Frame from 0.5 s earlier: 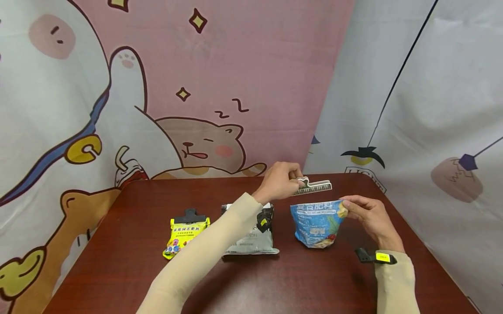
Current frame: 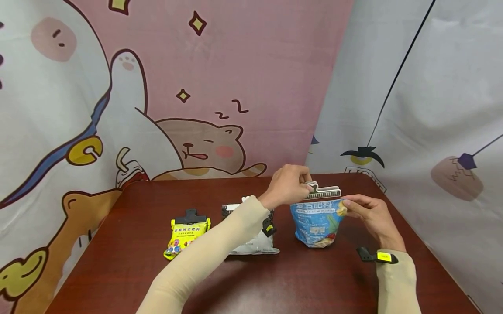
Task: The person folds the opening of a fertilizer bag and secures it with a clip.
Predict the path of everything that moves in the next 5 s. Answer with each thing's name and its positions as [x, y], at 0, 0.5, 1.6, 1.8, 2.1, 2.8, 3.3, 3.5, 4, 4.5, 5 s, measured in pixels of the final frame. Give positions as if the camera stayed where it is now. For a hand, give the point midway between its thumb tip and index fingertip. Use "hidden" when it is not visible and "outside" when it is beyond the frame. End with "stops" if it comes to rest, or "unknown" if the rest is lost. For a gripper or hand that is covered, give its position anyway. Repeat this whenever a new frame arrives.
white piano-key clip: [316, 193] [320, 199] [323, 201] [323, 201] [324, 202] [320, 202] [319, 201] [319, 202] [318, 203] [316, 199] [314, 194]
left hand: [318, 188] [324, 195] [326, 198] [326, 199] [327, 199] [325, 197] [307, 199] [305, 203] [304, 205] [302, 200] [299, 194]

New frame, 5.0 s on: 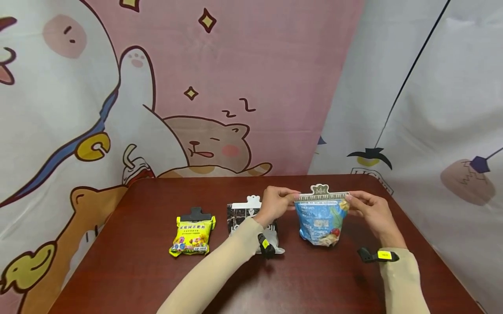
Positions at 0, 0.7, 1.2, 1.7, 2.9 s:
white piano-key clip: [321, 194] [316, 194] [310, 199] [309, 206] [307, 208]
blue fertilizer bag: [321, 222] [318, 222] [314, 225] [314, 230] [313, 231]
left hand: [305, 194] [304, 194] [299, 202] [298, 208] [301, 189]
right hand: [353, 196] [346, 196] [337, 201] [336, 208] [333, 196]

